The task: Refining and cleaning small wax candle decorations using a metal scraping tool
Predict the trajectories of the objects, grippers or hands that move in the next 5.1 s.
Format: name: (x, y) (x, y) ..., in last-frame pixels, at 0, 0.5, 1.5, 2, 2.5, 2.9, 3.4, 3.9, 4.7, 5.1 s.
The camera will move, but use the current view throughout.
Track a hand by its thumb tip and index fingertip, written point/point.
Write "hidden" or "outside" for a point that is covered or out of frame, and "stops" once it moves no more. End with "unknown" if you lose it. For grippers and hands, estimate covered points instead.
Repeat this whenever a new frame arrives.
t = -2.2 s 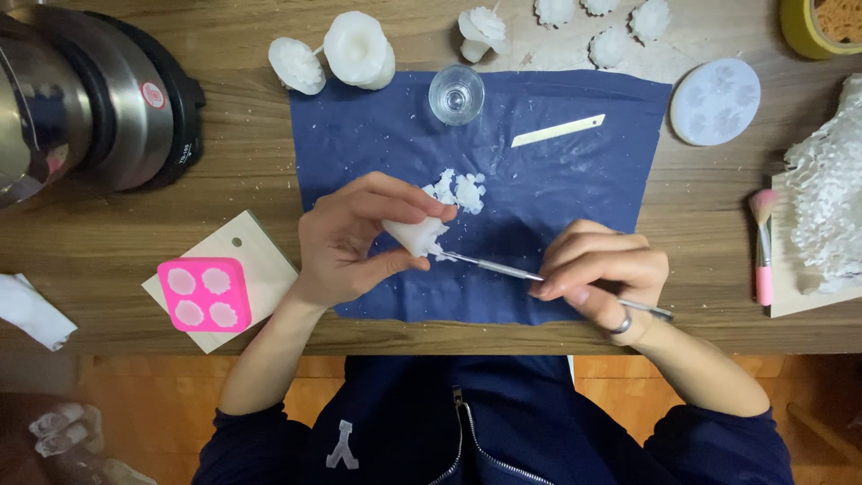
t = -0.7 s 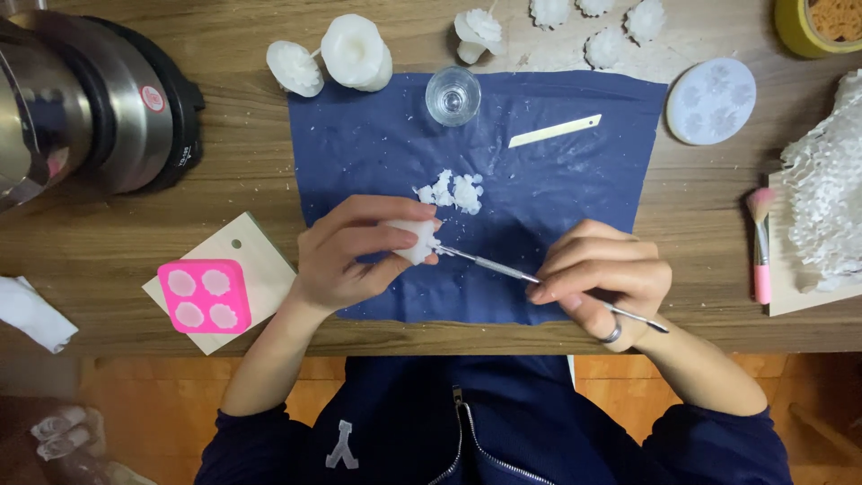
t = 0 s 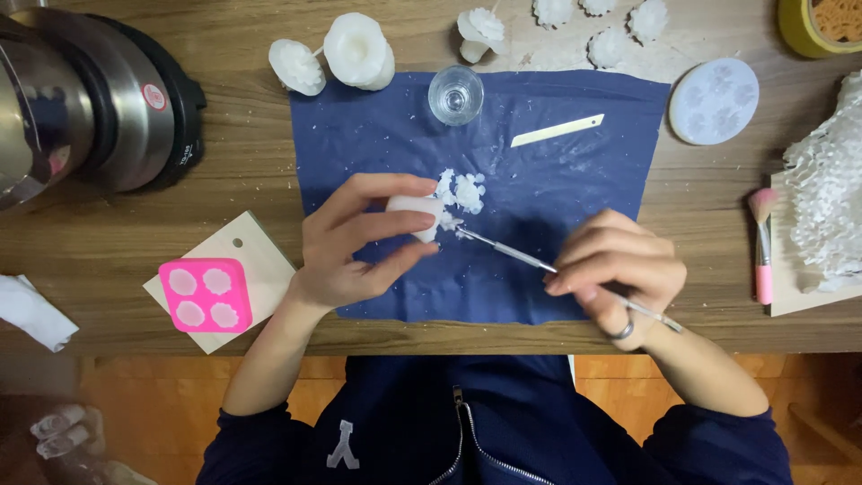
small white wax candle piece: (416, 217) (427, 231) (426, 231) (427, 232) (428, 232) (432, 232) (435, 234) (411, 221) (394, 251) (388, 250)
metal scraping tool: (566, 276) (537, 294) (542, 291) (558, 280) (564, 278) (556, 279) (579, 272) (594, 271) (512, 287) (511, 282)
left hand: (429, 228)/(436, 220) (426, 238)/(443, 236) (438, 258)/(441, 218) (434, 254)/(438, 224) (441, 252)/(445, 215) (439, 247)/(450, 212) (441, 249)/(454, 213) (421, 249)/(420, 198) (454, 254)/(452, 253) (447, 245)/(442, 254)
right hand: (578, 287)/(551, 292) (543, 302)/(513, 305) (555, 307)/(531, 303) (565, 291)/(540, 294) (568, 279)/(545, 287) (563, 292)/(542, 295) (579, 279)/(556, 287) (604, 275)/(579, 280) (522, 302)/(502, 302) (524, 296)/(503, 298)

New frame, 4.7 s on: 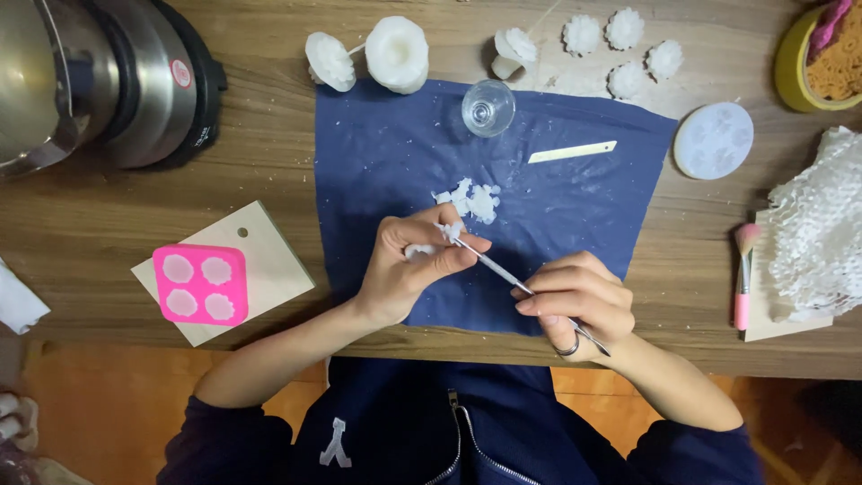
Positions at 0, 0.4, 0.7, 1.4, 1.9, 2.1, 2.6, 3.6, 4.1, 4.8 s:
small white wax candle piece: (419, 251) (411, 249) (411, 244) (410, 240) (439, 246) (447, 216) (447, 247) (452, 253) (465, 249) (461, 260)
metal scraping tool: (531, 294) (530, 289) (533, 282) (545, 305) (570, 297) (603, 267) (652, 283) (578, 288) (591, 294) (599, 297)
left hand: (479, 258)/(477, 257) (472, 248)/(464, 257) (465, 237)/(466, 240) (446, 212)/(461, 215) (448, 220)/(480, 211) (465, 257)/(467, 184) (489, 248)/(473, 236) (487, 222)/(453, 243) (489, 231)/(478, 241) (496, 234)/(469, 249)
right hand: (540, 309)/(519, 309) (544, 304)/(521, 304) (544, 294)/(523, 294) (559, 319)/(538, 315) (580, 320)/(569, 313) (587, 271)/(592, 270) (612, 271)/(642, 279) (541, 283)/(515, 274) (549, 284)/(525, 274) (555, 286)/(528, 282)

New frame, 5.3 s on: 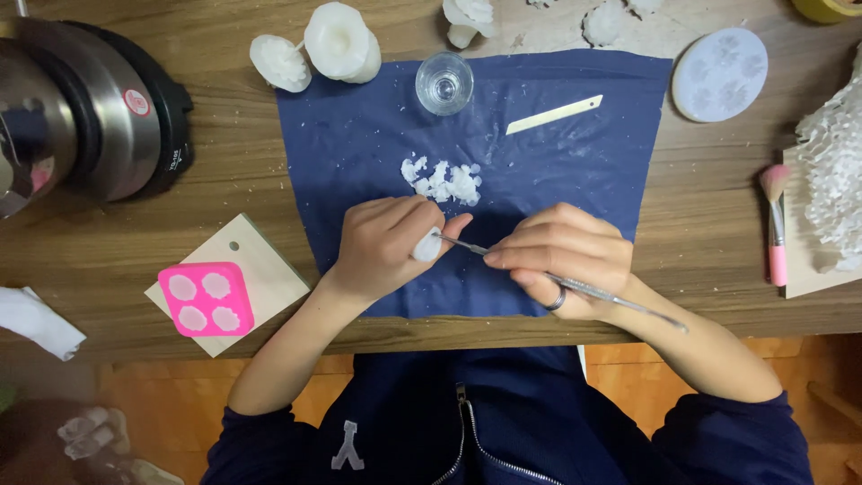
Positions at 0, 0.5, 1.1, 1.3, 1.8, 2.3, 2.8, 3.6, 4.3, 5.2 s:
small white wax candle piece: (427, 245) (430, 243) (435, 238) (435, 245) (443, 237) (447, 221) (448, 220) (453, 233) (438, 212) (452, 230)
metal scraping tool: (560, 280) (574, 264) (582, 272) (583, 275) (588, 284) (609, 263) (605, 274) (619, 231) (624, 270) (617, 281)
left hand: (462, 215)/(433, 234) (459, 210)/(437, 225) (465, 221)/(442, 225) (466, 220)/(442, 224) (465, 259)/(468, 222) (433, 215)/(458, 193) (434, 212)/(458, 196) (441, 228)/(461, 209) (429, 219)/(442, 186) (439, 235)/(455, 210)
right hand: (514, 273)/(491, 267) (522, 252)/(497, 255) (532, 261)/(508, 263) (526, 263)/(504, 267) (539, 272)/(513, 266) (559, 250)/(529, 251) (555, 259)/(528, 254) (570, 211)/(539, 236) (584, 260)/(554, 252) (570, 270)/(539, 271)

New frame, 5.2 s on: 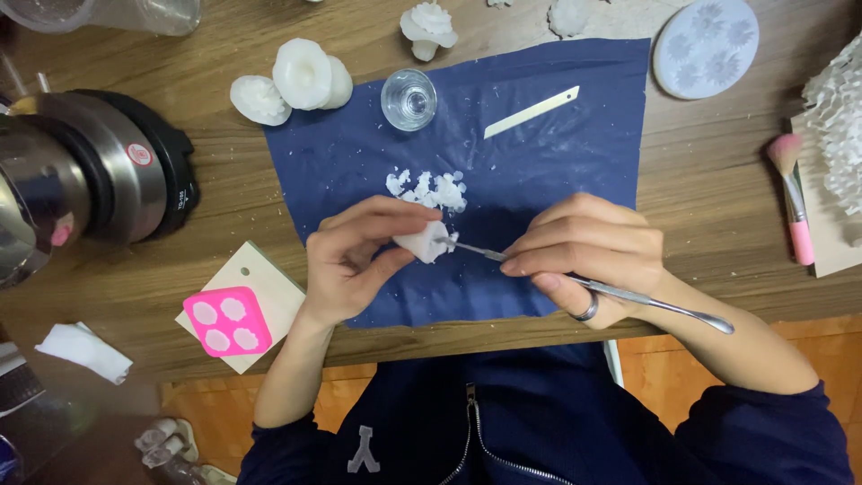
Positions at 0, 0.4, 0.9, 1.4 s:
right hand: (534, 274)/(509, 276) (531, 275)/(506, 272) (539, 271)/(510, 268) (528, 258)/(504, 255)

